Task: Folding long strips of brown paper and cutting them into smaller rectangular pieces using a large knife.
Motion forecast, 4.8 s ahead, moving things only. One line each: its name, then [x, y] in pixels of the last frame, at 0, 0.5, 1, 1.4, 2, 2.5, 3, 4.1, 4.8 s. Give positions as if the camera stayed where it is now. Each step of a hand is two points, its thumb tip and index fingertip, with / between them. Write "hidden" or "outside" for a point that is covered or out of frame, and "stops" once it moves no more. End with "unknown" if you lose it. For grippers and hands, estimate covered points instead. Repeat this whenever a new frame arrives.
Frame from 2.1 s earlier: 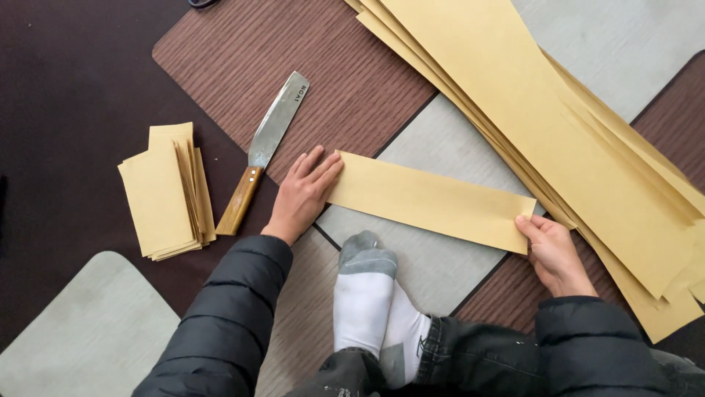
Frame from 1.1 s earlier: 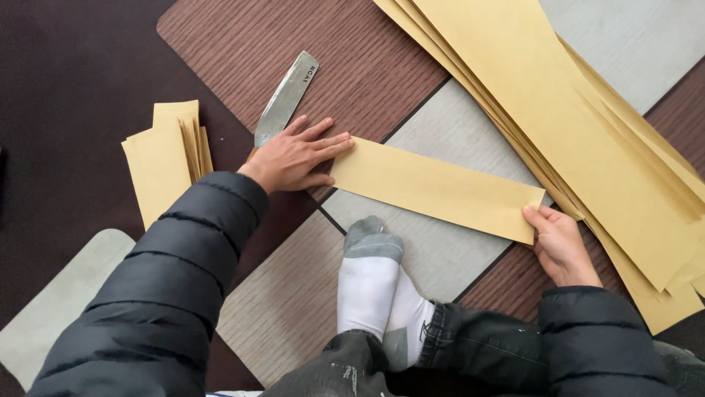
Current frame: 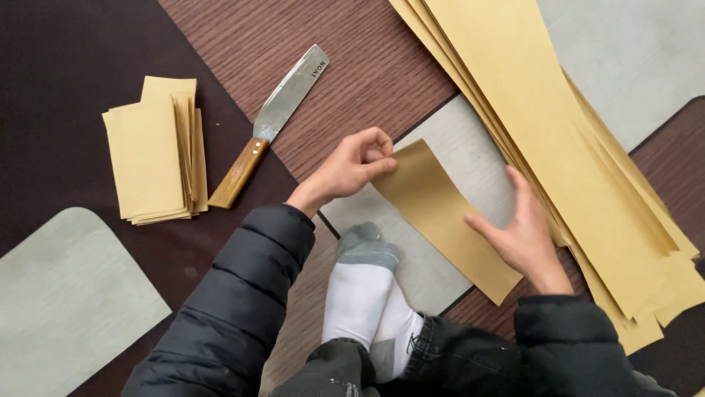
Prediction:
large knife with wooden handle: [270, 124] [270, 124] [270, 124] [298, 136] [347, 176] [344, 175] [343, 172] [390, 166] [369, 171]
brown paper strip: [445, 218] [452, 223] [461, 215] [485, 210] [507, 204] [506, 205] [507, 203] [465, 209] [484, 210]
left hand: [396, 163]/[392, 154] [409, 149]/[404, 138] [298, 143]/[281, 125] [291, 173]/[277, 158] [317, 207]/[305, 186] [315, 206]/[303, 187] [314, 206]/[301, 188] [361, 195]/[348, 170] [340, 202]/[327, 174]
right hand: [470, 218]/[511, 174] [457, 213]/[462, 212] [471, 208]/[472, 212] [502, 207]/[495, 219] [525, 209]/[511, 221] [524, 211]/[510, 222] [524, 209]/[509, 219] [481, 217]/[481, 227] [498, 218]/[503, 227]

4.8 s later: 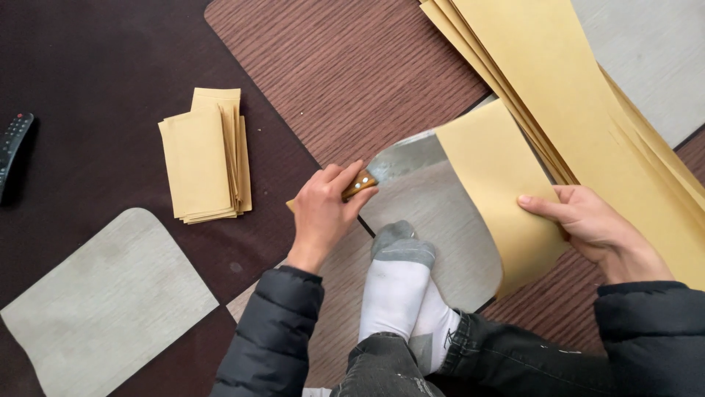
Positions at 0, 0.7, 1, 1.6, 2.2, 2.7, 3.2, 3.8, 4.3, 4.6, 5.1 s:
large knife with wooden handle: [397, 162] [394, 162] [410, 160] [314, 129] stops
brown paper strip: [511, 196] [510, 200] [495, 213] [502, 223] [483, 171] [400, 145] [423, 157] [431, 161] [429, 163] stops
left hand: [373, 188]/[360, 161] [370, 188]/[358, 161] [384, 185]/[371, 158] [307, 161]/[289, 148] [434, 163]/[421, 141] [337, 118]/[344, 112] [432, 186]/[430, 151] [397, 156]/[401, 128] [392, 159]/[398, 133] [392, 156]/[399, 137] [389, 151]/[398, 131]
right hand: [526, 203]/[530, 213] [528, 208]/[537, 219] [519, 214]/[523, 227] [510, 211]/[509, 193] [502, 163]/[494, 171] [485, 195]/[481, 203] [474, 169]/[462, 183] [466, 177]/[464, 190] stops

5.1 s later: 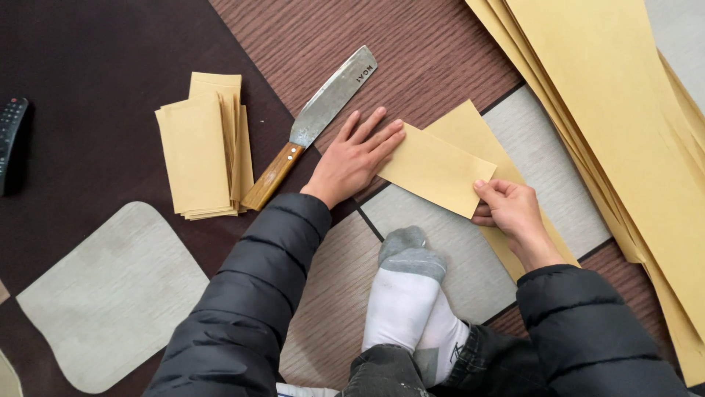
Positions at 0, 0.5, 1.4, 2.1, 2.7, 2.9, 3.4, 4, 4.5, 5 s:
large knife with wooden handle: [310, 126] [310, 126] [310, 126] [310, 126] [359, 148] [368, 158] [368, 159] [399, 163] [411, 159] [390, 171]
brown paper strip: [435, 169] [432, 170] [445, 163] [461, 189] [524, 170] [532, 169] [534, 170] [484, 181] [478, 188] [494, 191]
left hand: [392, 154]/[403, 131] [389, 141]/[405, 117] [397, 133]/[399, 131] [346, 142]/[328, 139] [336, 179]/[320, 162] [344, 186]/[330, 166] [345, 187]/[331, 166] [374, 183]/[359, 160] [389, 180]/[378, 156] [372, 189]/[362, 166]
right hand: [480, 182]/[478, 196] [479, 182]/[478, 196] [488, 185]/[485, 196] [472, 214]/[470, 215] [537, 195]/[522, 191] [545, 194]/[528, 185] [549, 193]/[531, 188] [498, 208]/[492, 210] [490, 212]/[487, 212] [504, 217]/[502, 218]

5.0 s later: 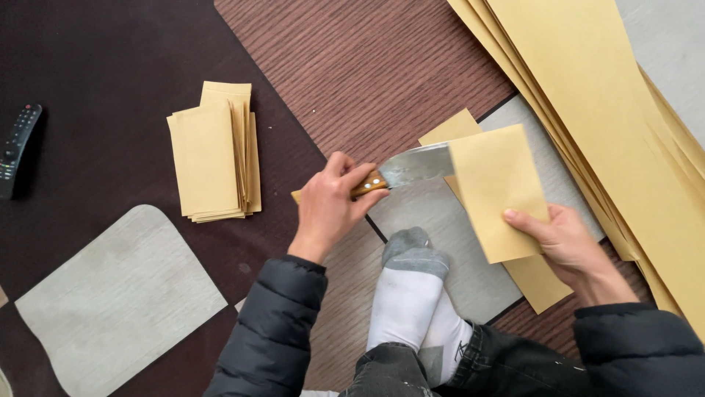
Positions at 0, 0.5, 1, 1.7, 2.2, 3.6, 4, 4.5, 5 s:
large knife with wooden handle: [407, 169] [402, 169] [408, 164] [360, 132] stops
brown paper strip: [501, 193] [507, 197] [494, 200] [475, 199] [328, 154] [214, 155] stops
brown paper strip: [535, 280] [535, 280] [535, 280] [535, 280] [535, 280] [473, 192] [467, 160] [484, 172] [482, 174]
left hand: [384, 191]/[374, 168] [378, 193]/[368, 168] [382, 184]/[371, 157] [379, 172]/[360, 149] [304, 157]/[304, 155] [417, 146]/[425, 149] [416, 151]/[420, 113] [482, 202]/[488, 173] [473, 199]/[488, 173]
right hand: [511, 219]/[509, 220] [520, 222]/[516, 225] [509, 228]/[506, 230] [488, 225]/[485, 224] [479, 208]/[480, 201] [503, 216]/[498, 206] [525, 203]/[512, 206] [514, 191]/[510, 205] [514, 195]/[511, 206]

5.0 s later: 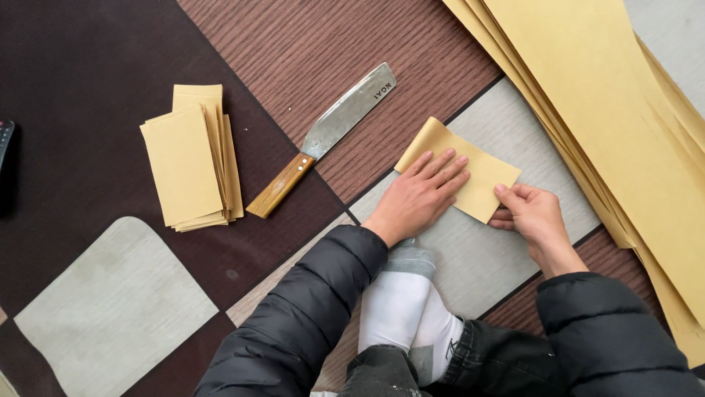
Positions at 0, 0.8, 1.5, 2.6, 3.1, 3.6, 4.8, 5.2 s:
large knife with wooden handle: [322, 138] [322, 138] [322, 138] [322, 138] [322, 138] [322, 138] [363, 173] [396, 169]
brown paper strip: [460, 171] [461, 170] [462, 181] [462, 185] [461, 179] [452, 219] [528, 177] [487, 184]
left hand: [455, 196]/[470, 168] [453, 190]/[461, 160] [420, 164]/[424, 149] [410, 178]/[432, 135] [420, 160]/[410, 127] [429, 175]/[430, 182] [345, 198]/[330, 179] [376, 189]/[361, 166]
right hand: [501, 187]/[499, 198] [502, 187]/[500, 198] [507, 197]/[502, 204] [510, 197]/[509, 205] [509, 196]/[507, 205] [475, 239]/[470, 235] [545, 197]/[532, 196] [504, 209]/[498, 210]

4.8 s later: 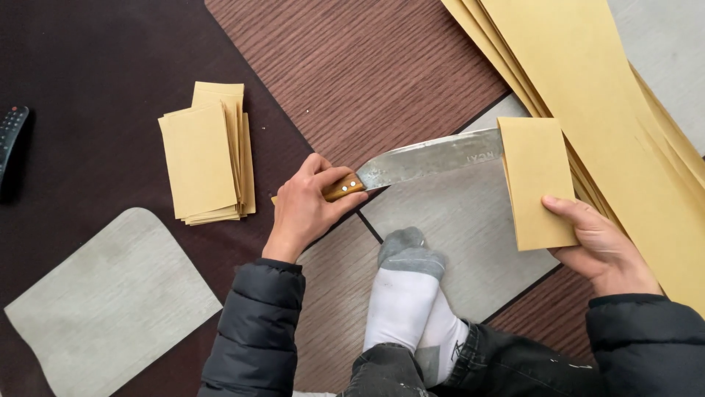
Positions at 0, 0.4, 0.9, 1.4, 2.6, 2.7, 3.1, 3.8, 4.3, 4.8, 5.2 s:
large knife with wooden handle: [389, 169] [421, 166] [430, 157] [412, 168] [410, 172] [418, 171] [344, 135] [332, 143] stops
brown paper strip: [538, 183] [500, 188] [496, 191] [514, 195] [498, 208] [492, 210] [492, 212] [369, 153] [201, 159] [192, 156] [192, 156]
left hand: [364, 196]/[349, 177] [394, 188]/[380, 166] [403, 181]/[391, 158] [388, 191]/[377, 167] [385, 192]/[375, 168] [390, 192]/[380, 168] [335, 163]/[317, 149] [338, 168]/[335, 156] [177, 164]/[164, 155] [241, 144]/[235, 130] [413, 171]/[415, 151]
right hand: [551, 204]/[538, 203] [513, 213]/[506, 215] [506, 215]/[502, 217] [523, 220]/[522, 221] [514, 233]/[511, 235] [508, 234]/[505, 235] [504, 235]/[502, 235] [460, 210]/[458, 203] [475, 213]/[469, 209] [548, 199]/[549, 187] [561, 177]/[599, 133]

